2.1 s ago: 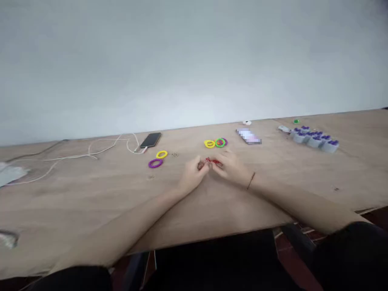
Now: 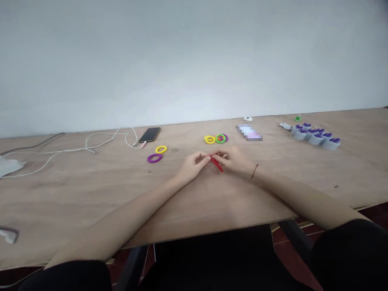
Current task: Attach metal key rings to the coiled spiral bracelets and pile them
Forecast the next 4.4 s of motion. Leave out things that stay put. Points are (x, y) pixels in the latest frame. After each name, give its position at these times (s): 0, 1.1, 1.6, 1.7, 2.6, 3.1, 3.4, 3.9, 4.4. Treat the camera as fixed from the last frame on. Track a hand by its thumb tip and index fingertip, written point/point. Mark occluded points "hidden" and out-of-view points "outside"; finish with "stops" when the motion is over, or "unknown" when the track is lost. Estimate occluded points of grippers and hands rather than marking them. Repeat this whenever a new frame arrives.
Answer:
red spiral bracelet: (216, 163) (215, 153) (215, 158) (216, 160) (217, 155) (216, 154) (210, 161) (205, 163) hidden
metal key ring: hidden hidden hidden hidden hidden hidden (213, 153) (213, 152) (188, 152)
right hand: (215, 157)/(211, 159) (214, 152)/(214, 158) (214, 159)/(213, 159) (215, 161)/(212, 161) (214, 159)/(210, 159) (213, 156)/(213, 157) (214, 155)/(213, 156) (212, 152)/(214, 154) (190, 153)/(189, 154)

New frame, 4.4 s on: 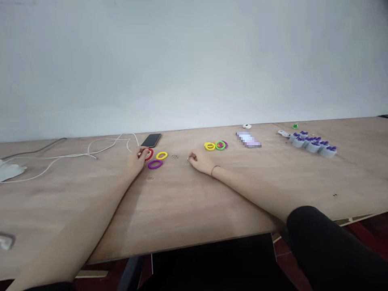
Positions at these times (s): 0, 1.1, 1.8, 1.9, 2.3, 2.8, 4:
green spiral bracelet: (220, 145) (220, 145) (220, 145) (218, 149) (203, 166) (200, 168) (204, 167)
right hand: (191, 159)/(190, 160) (226, 150)/(223, 149) (224, 146)/(221, 146) (221, 150)/(217, 148) (209, 161)/(204, 158) (205, 165)/(202, 162) (205, 163)/(204, 162)

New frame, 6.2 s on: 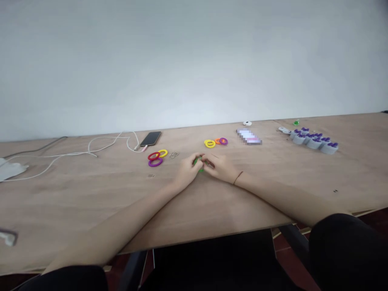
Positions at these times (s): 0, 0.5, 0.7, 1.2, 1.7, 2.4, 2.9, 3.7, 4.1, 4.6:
green spiral bracelet: (199, 165) (204, 164) (209, 168) (213, 167) (205, 160) (210, 161) (211, 161) (207, 164) (208, 165) (210, 160)
left hand: (200, 161)/(206, 155) (201, 161)/(201, 164) (204, 161)/(204, 166) (206, 165)/(204, 170) (201, 163)/(199, 168) (202, 165)/(200, 169) (203, 165)/(202, 169) (202, 161)/(202, 166) stops
right hand: (204, 165)/(203, 164) (207, 158)/(204, 159) (211, 149)/(205, 156) (206, 156)/(213, 163) (207, 159)/(208, 165) (210, 163)/(209, 166) (209, 158)/(210, 165) (210, 162)/(202, 161) (205, 160)/(206, 161) (205, 162)/(204, 160)

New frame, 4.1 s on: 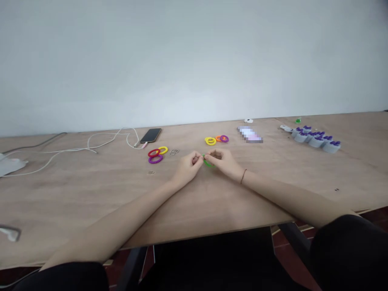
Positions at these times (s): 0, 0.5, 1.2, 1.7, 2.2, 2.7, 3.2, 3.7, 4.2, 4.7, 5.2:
green spiral bracelet: (208, 162) (211, 158) (212, 160) (211, 162) (209, 164) (210, 165) (212, 163) (213, 160) (213, 164) (212, 160) (213, 156)
left hand: (203, 158)/(202, 162) (204, 157)/(203, 162) (203, 157)/(202, 161) (205, 156)/(207, 156) (204, 155)/(205, 157) (206, 158)/(207, 158) (205, 160)/(206, 158) (206, 163)/(207, 158) stops
right hand: (206, 157)/(206, 158) (206, 159)/(204, 158) (208, 161)/(203, 161) (205, 159)/(204, 158) (210, 153)/(206, 154) (209, 160)/(209, 164) (209, 157)/(214, 161) (210, 157)/(211, 159) (207, 160)/(208, 162) (208, 159)/(212, 163) (211, 158)/(213, 162)

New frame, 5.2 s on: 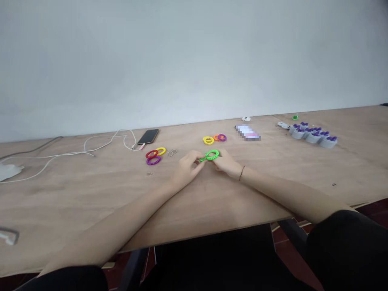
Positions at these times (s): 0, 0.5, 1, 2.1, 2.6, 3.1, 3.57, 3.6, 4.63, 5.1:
green spiral bracelet: (211, 155) (209, 164) (207, 163) (177, 143) (149, 152) hidden hidden hidden (148, 153) (148, 153)
metal key ring: hidden hidden hidden (200, 159) (176, 152) hidden hidden hidden hidden hidden
left hand: (205, 163)/(207, 159) (208, 160)/(209, 155) (207, 161)/(207, 152) (175, 140)/(176, 135) (150, 147)/(152, 149) (160, 152)/(162, 148) (166, 149)/(168, 142) (170, 150)/(172, 143) (199, 163)/(199, 157) (197, 162)/(197, 153)
right hand: (209, 157)/(211, 162) (208, 159)/(209, 160) (209, 156)/(210, 159) (202, 158)/(203, 162) (178, 152)/(179, 153) (176, 151)/(177, 153) (192, 150)/(191, 151) (196, 149)/(196, 150) (209, 145)/(208, 140) (211, 144)/(207, 139)

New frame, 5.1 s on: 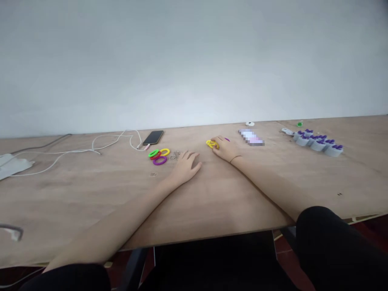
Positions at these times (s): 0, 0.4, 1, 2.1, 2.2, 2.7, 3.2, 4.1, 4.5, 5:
yellow spiral bracelet: (212, 144) (208, 161) (208, 162) (205, 165) (207, 163) (208, 162) (206, 166) (207, 159) stops
left hand: (201, 164)/(201, 155) (207, 162)/(208, 156) (204, 158)/(206, 155) (206, 159)/(208, 159) (208, 162)/(209, 157) (209, 160)/(207, 157) (206, 159)/(205, 160) (204, 160)/(206, 159) (203, 159)/(204, 162) (204, 159)/(205, 165)
right hand: (215, 147)/(211, 142) (209, 160)/(204, 155) (208, 160)/(205, 159) (209, 163)/(207, 165) (210, 164)/(208, 164) (210, 162)/(209, 163) (209, 165)/(207, 168) (209, 164)/(206, 166) stops

